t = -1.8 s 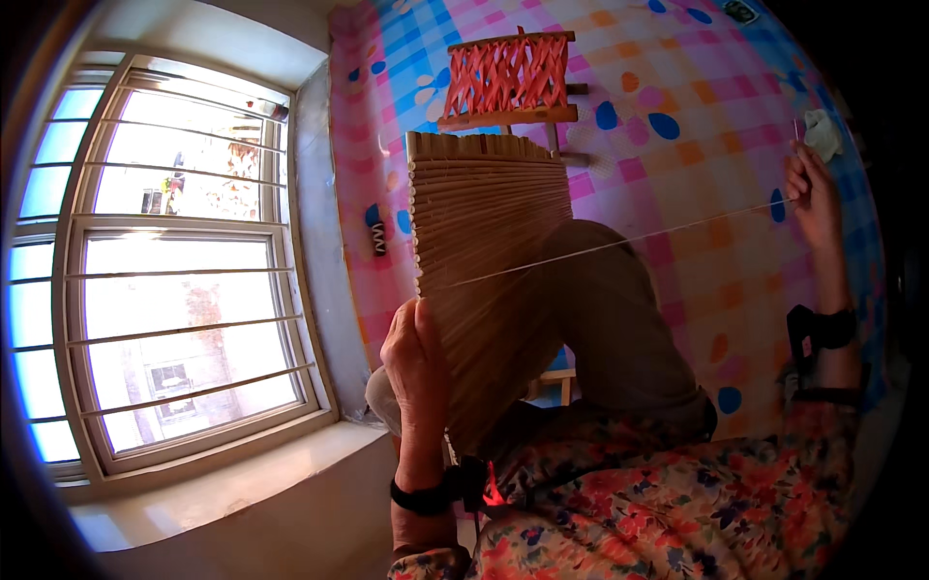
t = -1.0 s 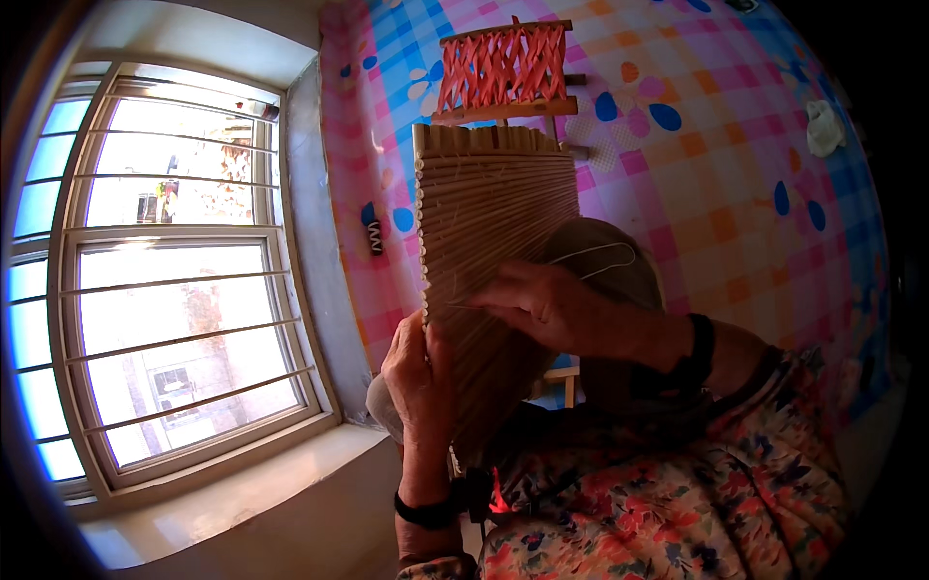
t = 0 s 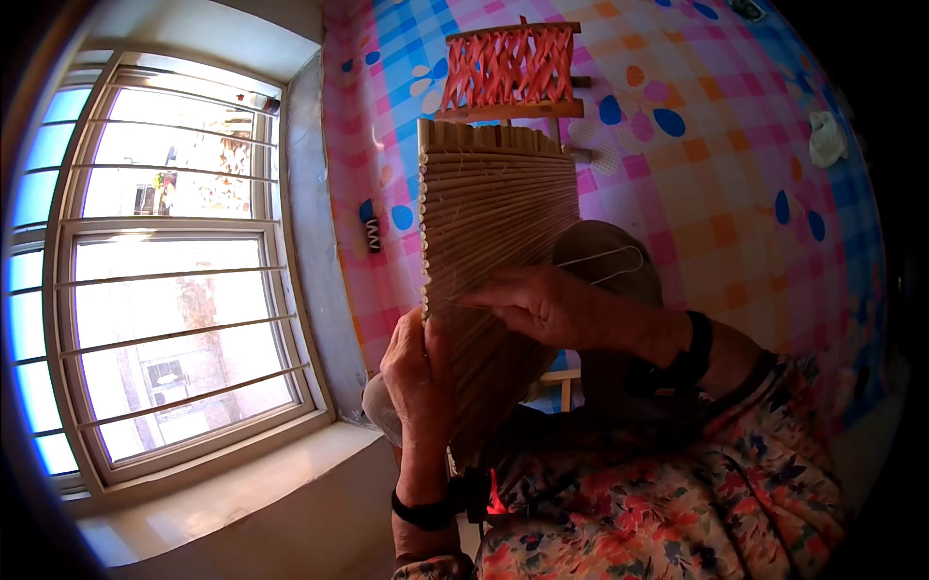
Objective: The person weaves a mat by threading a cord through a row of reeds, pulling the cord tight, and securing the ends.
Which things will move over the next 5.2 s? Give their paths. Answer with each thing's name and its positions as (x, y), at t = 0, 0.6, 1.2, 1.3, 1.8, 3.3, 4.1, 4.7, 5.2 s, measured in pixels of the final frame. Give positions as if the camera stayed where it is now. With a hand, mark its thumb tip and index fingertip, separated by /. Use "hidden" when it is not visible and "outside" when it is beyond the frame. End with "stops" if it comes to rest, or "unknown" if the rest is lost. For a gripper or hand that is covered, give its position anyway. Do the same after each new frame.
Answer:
reed mat: (489, 254) (484, 255) (548, 295) (550, 297) (552, 337) (546, 342) (570, 319) (577, 299) (572, 303)
needle with white cord: (562, 267) (560, 264) (586, 297) (591, 298) hidden hidden (648, 345) (643, 342) (594, 348)
left hand: (430, 321)/(432, 310) (429, 323)/(431, 310) (549, 372)/(520, 356) (560, 376)/(525, 359) (599, 393)/(564, 386) (589, 414)/(567, 377) (612, 388)/(576, 369) (618, 365)/(590, 375) (624, 373)/(589, 370)
right hand: (497, 316)/(466, 302) (500, 314)/(465, 301) (595, 366)/(566, 356) (602, 370)/(571, 359) (650, 381)/(633, 370) (686, 377)/(651, 360) (675, 359)/(660, 343) (676, 349)/(662, 336) (672, 353)/(652, 343)

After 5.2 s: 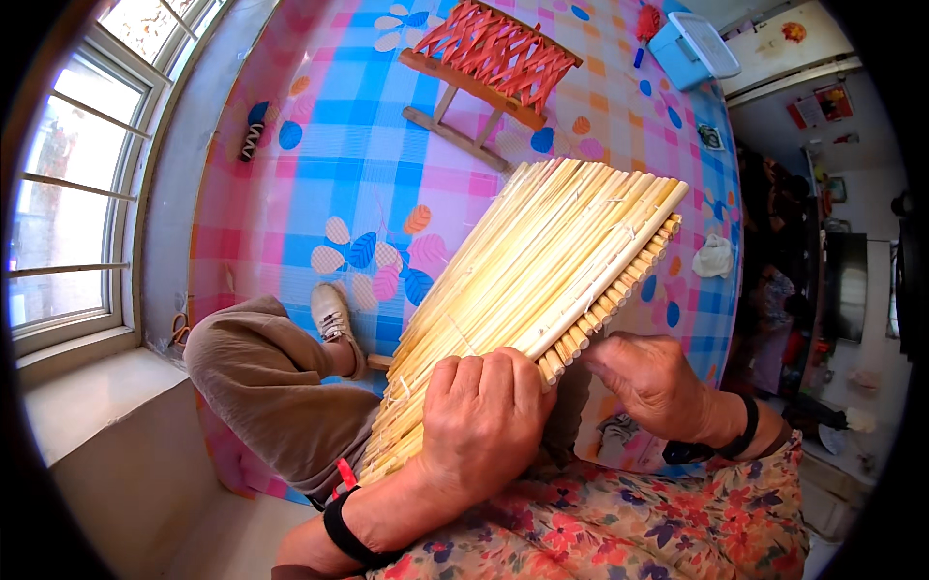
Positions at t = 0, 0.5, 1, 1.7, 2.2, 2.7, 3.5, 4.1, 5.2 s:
reed mat: (508, 290) (510, 291) (512, 289) (520, 277) (511, 273) (472, 277) (379, 378) (338, 375) (332, 383)
needle with white cord: (516, 343) (462, 335) (462, 332) (532, 306) (517, 297) (559, 284) (398, 376) (376, 380) (383, 355)
left hand: (540, 376)/(515, 365) (539, 380)/(512, 363) (548, 382)/(518, 361) (548, 341)/(528, 349) (546, 339)/(529, 350) (458, 299)/(439, 295) (382, 417)/(386, 401) (375, 436)/(377, 412) (346, 408)/(352, 391)
right hand: (593, 368)/(582, 353) (587, 363)/(578, 350) (573, 366)/(565, 350) (581, 316)/(573, 317) (574, 309)/(555, 316) (624, 269)/(601, 224) (555, 332)/(544, 328) (384, 396)/(409, 408) (402, 361)/(384, 353)

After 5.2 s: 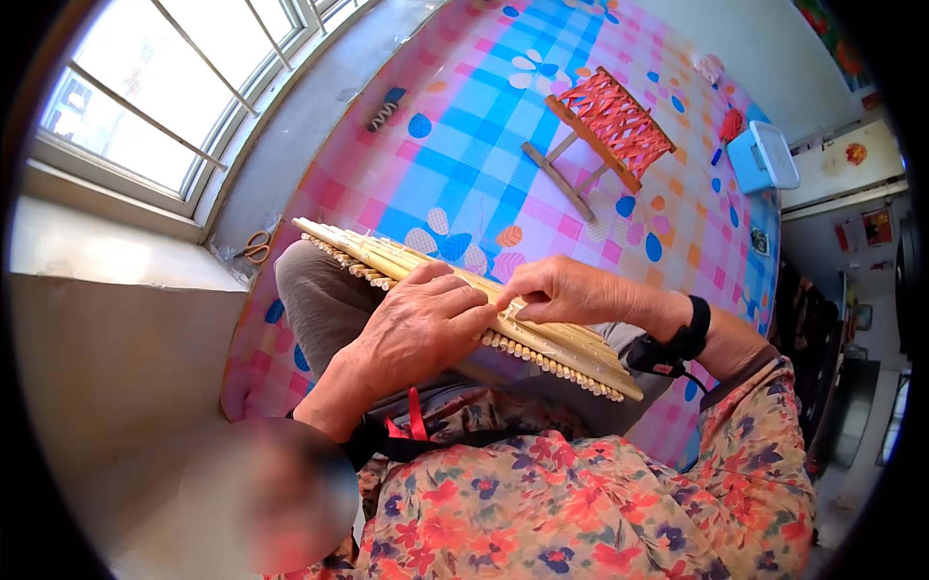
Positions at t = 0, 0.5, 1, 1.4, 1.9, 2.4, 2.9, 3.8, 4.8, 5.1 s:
reed mat: (472, 307) (469, 294) (468, 299) (480, 293) (494, 298) (487, 301) (485, 298) (482, 254) (461, 302) (473, 302)
needle with white cord: (505, 307) (525, 239) (506, 229) (514, 215) (559, 251) (527, 271) (511, 302) (603, 239) (494, 311) (505, 302)
left hand: (469, 336)/(492, 315) (480, 318)/(489, 291) (472, 338)/(485, 315) (483, 351)/(501, 319) (477, 355)/(490, 323) (463, 355)/(470, 332) (470, 351)/(467, 322) (521, 227)/(512, 208) (462, 378)/(451, 344) (466, 369)/(457, 349)
right hand: (521, 315)/(505, 307) (533, 212)/(538, 214) (515, 187)/(502, 197) (508, 206)/(499, 222) (584, 194)/(573, 200) (566, 305)/(554, 312) (545, 317)/(538, 315) (616, 229)/(607, 234) (509, 355)/(497, 352) (527, 356)/(506, 356)

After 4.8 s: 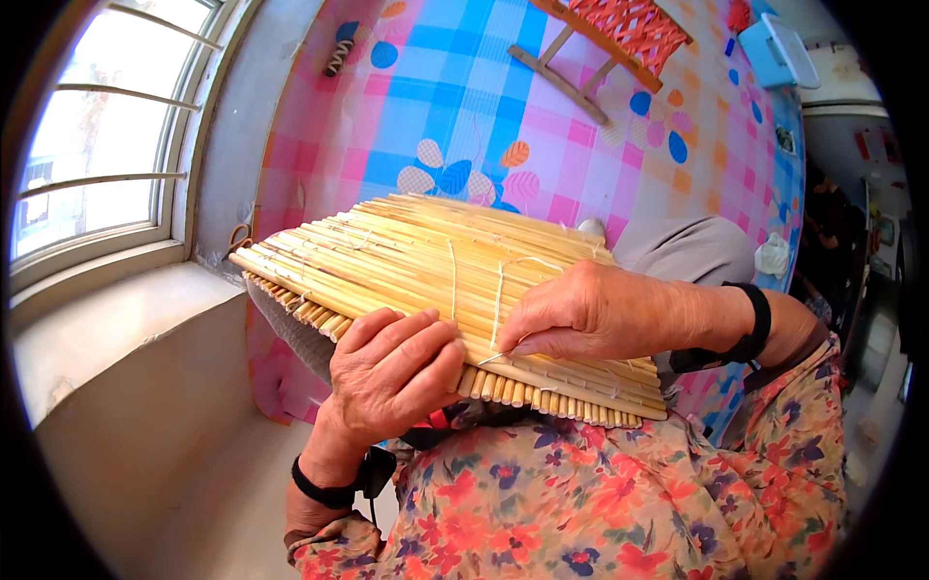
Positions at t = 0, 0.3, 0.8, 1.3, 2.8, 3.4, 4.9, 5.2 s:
reed mat: (457, 290) (472, 286) (469, 289) (467, 291) (447, 300) (426, 313) (444, 271) (456, 247)
needle with white cord: (499, 297) (511, 282) (511, 282) (509, 281) (500, 271) (488, 300) (509, 240) hidden
left hand: (473, 382)/(453, 346) (473, 377)/(460, 353) (465, 384)/(456, 362) (465, 386)/(460, 363) (458, 380)/(467, 367) (466, 376)/(465, 362) (484, 305)/(482, 281) (514, 223)/(499, 202)
right hand: (523, 354)/(509, 348) (544, 355)/(520, 354) (540, 365)/(519, 361) (540, 361)/(522, 362) (549, 364)/(538, 353) (557, 327)/(545, 327) (538, 277)/(534, 266) (559, 203)/(553, 189)

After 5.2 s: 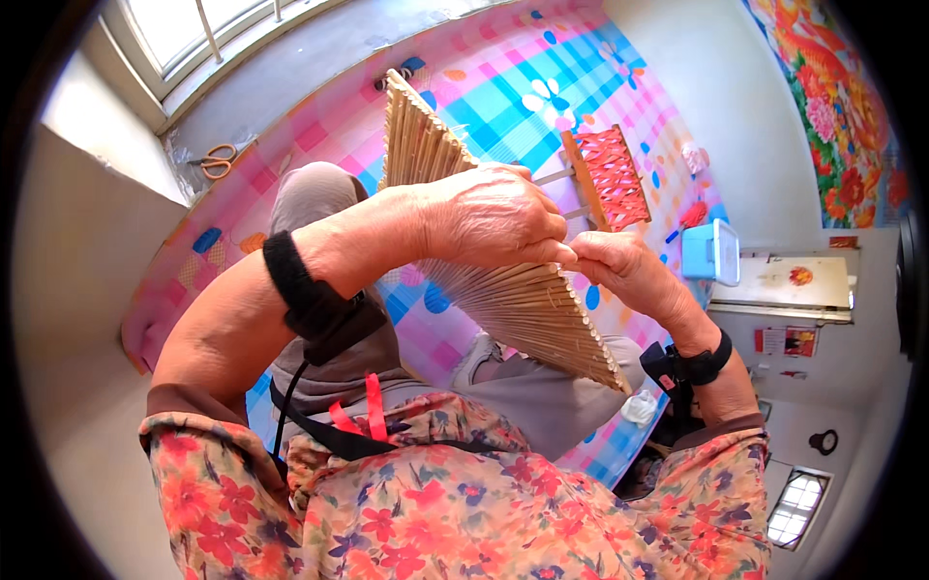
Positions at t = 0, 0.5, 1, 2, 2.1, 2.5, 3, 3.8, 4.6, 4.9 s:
reed mat: (486, 268) (485, 272) (493, 255) (642, 290) (642, 290) (606, 247) (503, 222) (498, 232) (496, 219) (493, 210)
needle with white cord: hidden hidden hidden hidden hidden hidden (541, 262) (535, 261) (512, 278) (513, 264)
left hand: (555, 264)/(538, 250) (560, 279)/(543, 255) (572, 257)/(550, 232) (753, 309)/(744, 281) (753, 313)/(744, 282) (711, 254)/(700, 232) (543, 258)/(531, 242) (449, 273)/(495, 250) stops
right hand: (570, 271)/(569, 261) (571, 268)/(569, 259) (598, 315)/(599, 271) (678, 438)/(686, 398) (677, 440)/(686, 397) (659, 384)/(674, 337) (511, 356)/(534, 322) (541, 287)/(540, 269) (534, 304)/(537, 294) (591, 228)/(588, 210)

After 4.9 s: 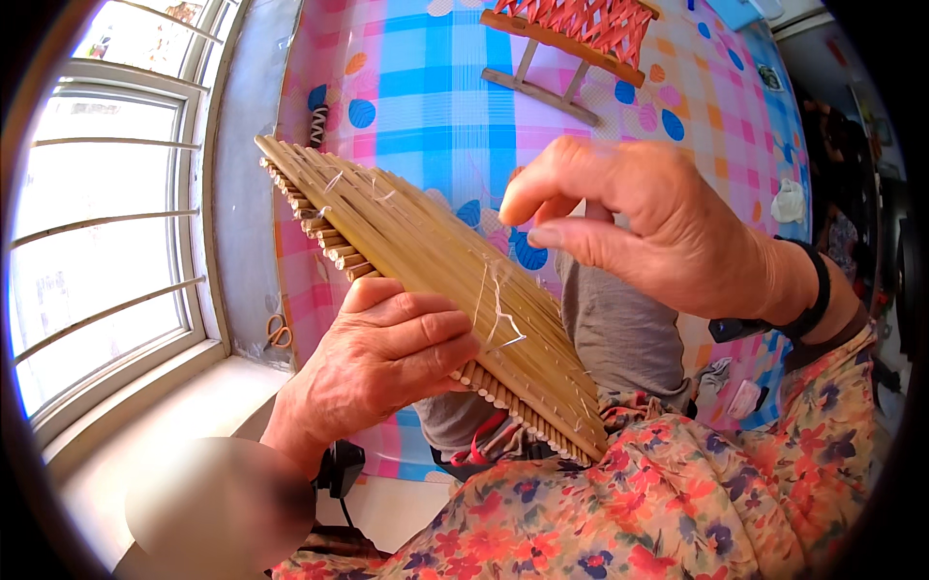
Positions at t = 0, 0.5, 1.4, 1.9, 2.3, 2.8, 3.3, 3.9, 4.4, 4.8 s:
reed mat: (443, 283) (436, 284) (447, 276) (439, 283) (435, 284) (434, 284) (432, 284) (436, 286) (416, 283) (411, 279)
needle with white cord: (505, 319) (499, 323) (487, 331) (500, 319) (496, 321) (494, 322) (490, 327) (479, 345) (509, 297) hidden
left hand: (455, 385)/(474, 341) (456, 386)/(473, 344) (424, 382)/(431, 344) (433, 406)/(419, 356) (432, 407)/(417, 356) unknown
right hand: (543, 252)/(523, 225) (501, 347)/(510, 331) (518, 338)/(509, 336) (510, 360)/(475, 354) (509, 354)/(470, 355) (512, 350)/(468, 355) (511, 352)/(467, 358) (525, 352)/(486, 354) (553, 335)/(522, 335) (546, 334)/(524, 333)

